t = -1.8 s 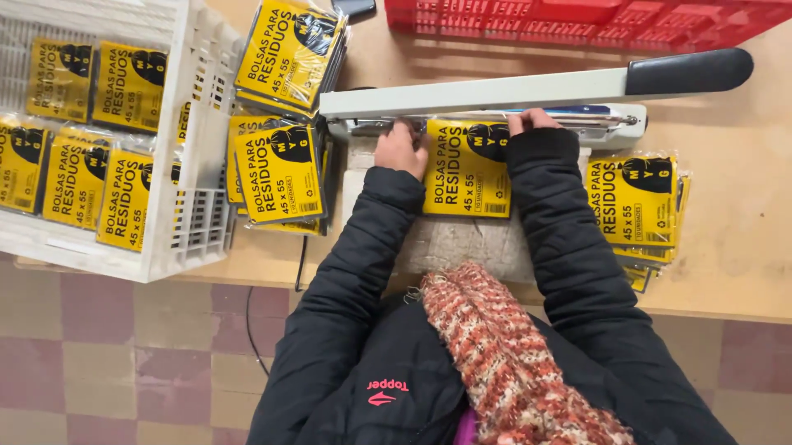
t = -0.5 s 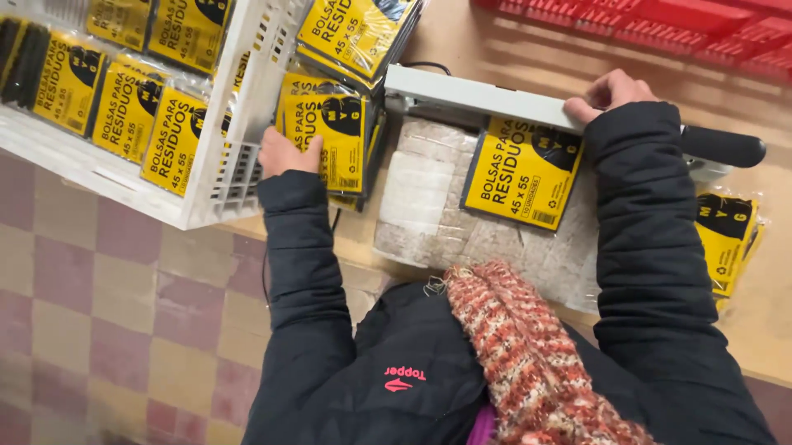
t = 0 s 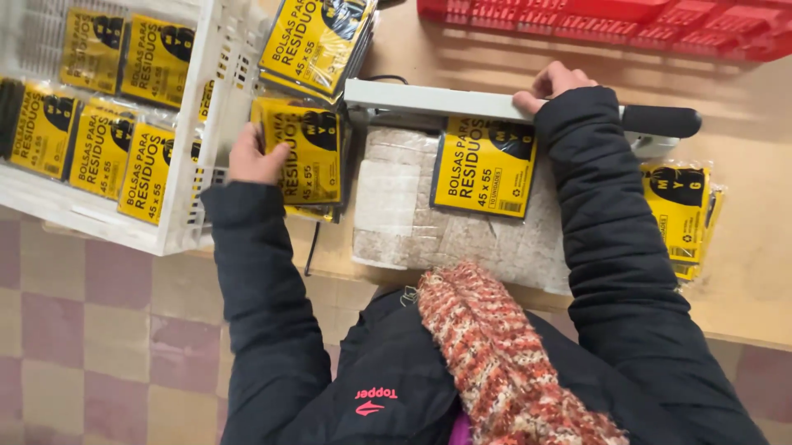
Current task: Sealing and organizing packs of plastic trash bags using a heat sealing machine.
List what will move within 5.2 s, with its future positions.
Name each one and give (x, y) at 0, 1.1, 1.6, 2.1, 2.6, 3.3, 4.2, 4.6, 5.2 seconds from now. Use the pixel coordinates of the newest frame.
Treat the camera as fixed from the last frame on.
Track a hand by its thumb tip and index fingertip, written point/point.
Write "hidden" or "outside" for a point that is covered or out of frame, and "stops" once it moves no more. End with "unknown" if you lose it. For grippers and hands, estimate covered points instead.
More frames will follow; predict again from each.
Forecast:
heat sealer with grey lever arm: (520, 106) (529, 96) (529, 96) (529, 96) (521, 102) (517, 111) (525, 118) (554, 89) (554, 89)
yellow trash bag pack: (486, 164) (480, 159) (624, 212) (654, 227) (654, 227) (654, 227) (654, 227) (654, 227) hidden
yellow trash bag pack: (301, 151) (426, 207) (463, 212) (461, 171) (478, 165) (488, 168) (488, 168) (482, 152) (628, 209)
yellow trash bag pack: hidden (273, 153) (273, 153) (273, 153) (273, 153) (293, 147) (296, 154) (277, 166) (470, 200)
left hand: (286, 148)/(273, 138) (384, 188)/(386, 184) (417, 181)/(424, 177) (422, 130)/(410, 133) (431, 126)/(420, 133) (296, 152)/(250, 150) (278, 165)/(253, 162) (266, 178)/(255, 166) (431, 211)/(431, 177)
right hand: (518, 100)/(543, 91) (509, 143)/(531, 130) (581, 197)/(610, 164) (503, 129)/(519, 136) (504, 95)/(532, 87) (519, 104)/(540, 94) (533, 93)/(546, 83) (502, 149)/(530, 131) (608, 186)/(647, 165)

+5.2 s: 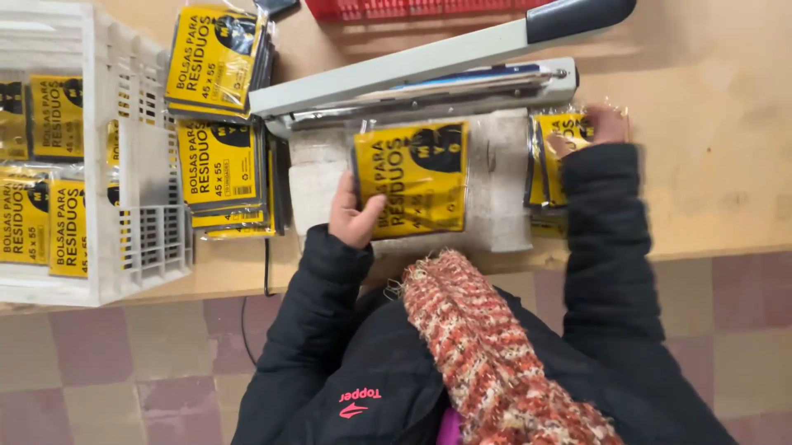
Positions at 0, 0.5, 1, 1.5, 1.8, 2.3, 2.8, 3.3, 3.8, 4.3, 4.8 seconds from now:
heat sealer with grey lever arm: (445, 53) (445, 53) (416, 47) (398, 77) (388, 54) (384, 50) (400, 77) (391, 40) (391, 40) (391, 40) (353, 36)
yellow trash bag pack: (569, 155) (594, 147) (594, 147) (594, 147) (594, 147) (594, 147) (594, 147) (594, 147) hidden hidden hidden
yellow trash bag pack: (412, 177) (409, 155) (413, 141) (420, 145) (420, 145) (420, 145) (420, 145) (421, 126) (545, 138) (569, 122) (569, 122)
yellow trash bag pack: (215, 58) (215, 58) (215, 58) (215, 58) (225, 35) (163, 23) (268, 200) (308, 222) (376, 201) (395, 150) (393, 138)
left hand: (381, 198)/(374, 165) (362, 128)/(356, 128) (362, 122)/(353, 121) (229, 51)/(201, 52) (241, 40)/(199, 26) (146, 22)/(127, 1) (253, 206)/(249, 195) (279, 214)/(277, 203) (328, 174)/(332, 173) (351, 120)/(347, 126) (359, 111)/(352, 113)
right hand: (549, 137)/(580, 109) (442, 100)/(452, 103) (400, 49)/(428, 32) (424, 80)/(443, 66) (425, 76)/(442, 66) (425, 77)/(443, 69) (428, 69)/(446, 59) (445, 119)/(475, 105) (566, 129)/(582, 115) (427, 99)/(442, 96) (401, 53)/(428, 36)

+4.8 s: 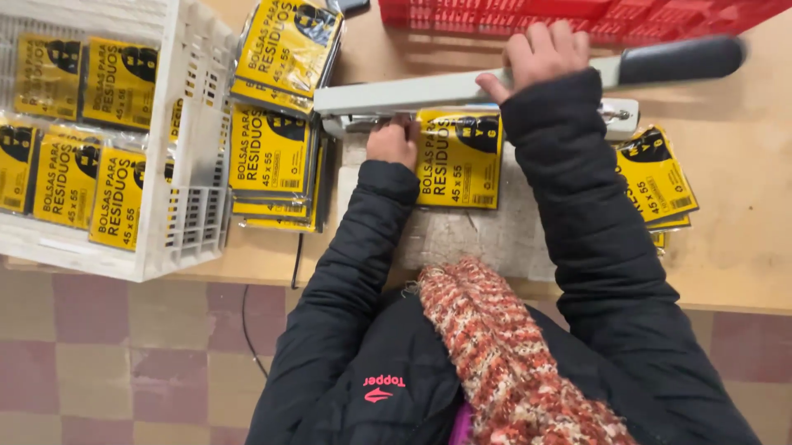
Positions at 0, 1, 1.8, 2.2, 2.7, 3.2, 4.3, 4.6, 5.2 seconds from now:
heat sealer with grey lever arm: (522, 82) (496, 87) (495, 105) (525, 86) stops
yellow trash bag pack: (458, 158) (474, 156) (482, 161) (481, 167) (523, 217) (546, 184) hidden hidden hidden
thick stack of trash bag packs: (651, 200) (651, 200) (651, 200) (651, 200) (651, 200) (552, 209) (688, 209) (646, 200) (654, 179)
left hand: (417, 123)/(409, 124) (461, 186)/(426, 149) (468, 193)/(472, 177) (467, 200)/(471, 191) (470, 219)/(456, 180) (518, 173)/(495, 154) (558, 203)/(572, 170) (576, 217)/(580, 145) (571, 199)/(573, 134)
right hand: (482, 78)/(515, 67) (500, 101)/(521, 95) (521, 97)/(539, 92) (551, 102)/(564, 101) (542, 216)/(548, 206) (540, 187)/(554, 171) (600, 223)/(604, 195) (622, 177)/(602, 173) (633, 188)/(616, 167)

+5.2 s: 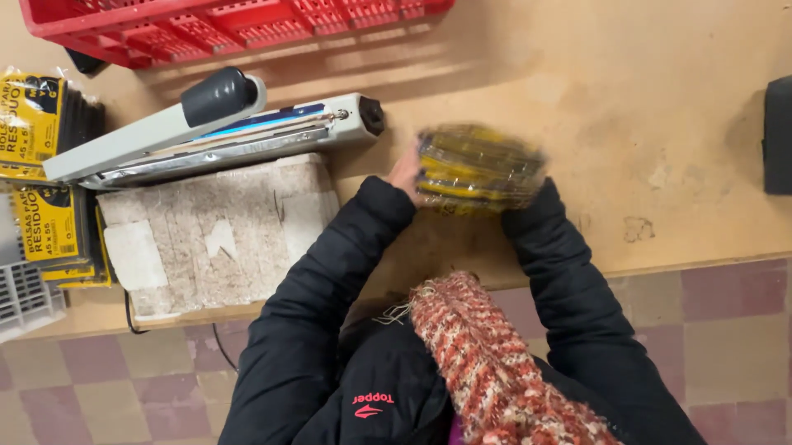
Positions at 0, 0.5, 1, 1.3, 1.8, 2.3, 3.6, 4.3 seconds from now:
thick stack of trash bag packs: (478, 169) (485, 217) (430, 263) (457, 240) (437, 244) (418, 246) (451, 215) (482, 189)
left hand: (444, 194)/(425, 130) (451, 237)/(473, 177) (442, 247)/(398, 223) (431, 224)/(434, 215) (457, 238)/(443, 215) (459, 215)/(475, 209) (464, 296)/(480, 240) (465, 248)/(494, 251)
right hand: (519, 168)/(504, 149) (496, 178)/(514, 130) (492, 167)/(498, 122) (538, 147)/(526, 116) (528, 160)/(515, 124) (521, 164)/(525, 143) (523, 139)/(548, 131) (564, 156)/(579, 147)

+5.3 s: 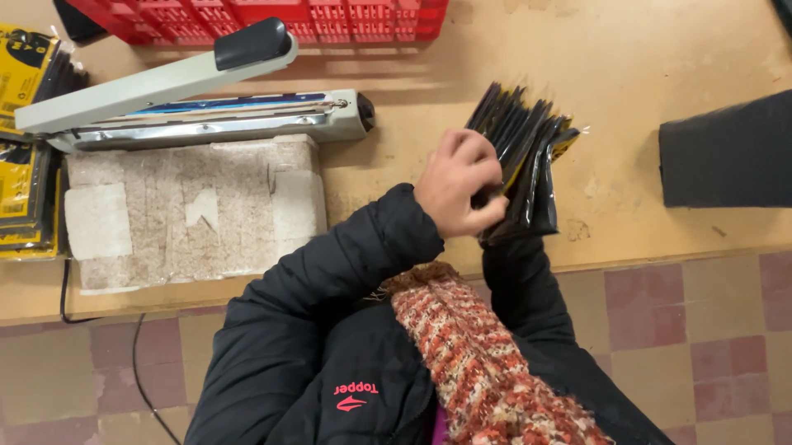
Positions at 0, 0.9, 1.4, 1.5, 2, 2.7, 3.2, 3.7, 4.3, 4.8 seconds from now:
thick stack of trash bag packs: (520, 161) (541, 97) (547, 77) (554, 89) (554, 89) (554, 89) (554, 89) (554, 89) (554, 89) hidden
thin stack of trash bag packs: hidden hidden (569, 79) (573, 81) (545, 153) (481, 220) (422, 242) (416, 201) (429, 225) (429, 225)
yellow trash bag pack: (22, 67) hidden hidden hidden hidden hidden hidden hidden hidden (138, 87)
left hand: (499, 202)/(491, 184) (486, 124)/(478, 83) (541, 93)/(522, 83) (543, 96)/(528, 84) (509, 161)/(497, 155) (465, 242)/(483, 190) (429, 274)/(415, 245) (392, 221)/(384, 202) (138, 202)/(120, 192) (167, 109)/(161, 88)
right hand: (531, 136)/(522, 127) (547, 102)/(544, 90) (574, 95)/(593, 81) (585, 97)/(610, 82) (556, 160)/(571, 149) (517, 193)/(481, 181) (469, 188)/(447, 176) (460, 177)/(457, 165) (506, 194)/(524, 204) (395, 238)/(397, 237)

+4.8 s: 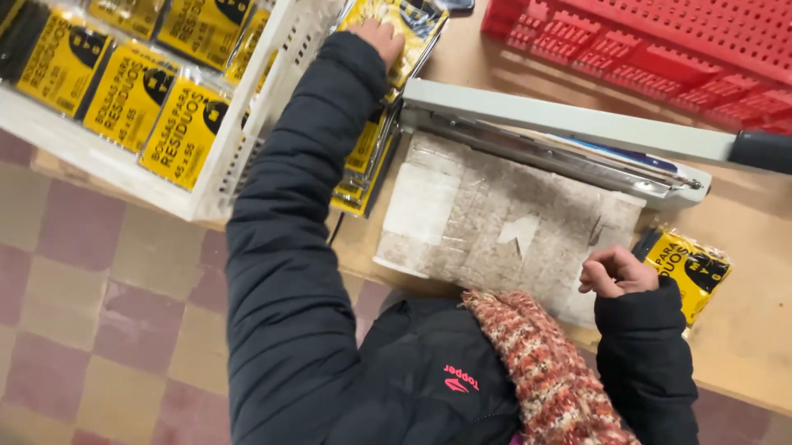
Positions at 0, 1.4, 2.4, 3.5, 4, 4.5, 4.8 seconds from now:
heat sealer with grey lever arm: (600, 125) (600, 125) (600, 125) (547, 151) (543, 157) (546, 149) (548, 150)
yellow trash bag pack: (394, 37) (502, 248) (511, 199) (526, 192) stops
yellow trash bag pack: hidden (391, 59) (391, 59) (391, 59) (395, 42) (399, 29) (411, 35)
left hand: (391, 62)/(396, 40) (446, 203)/(455, 202) (464, 154)/(455, 153) (376, 35)/(355, 27) unknown
right hand: (590, 265)/(589, 264) (567, 251)/(560, 249) (562, 169)/(560, 164) (543, 146)/(570, 144) (541, 148)/(568, 148) (546, 144)/(571, 146) (547, 144)/(571, 145)

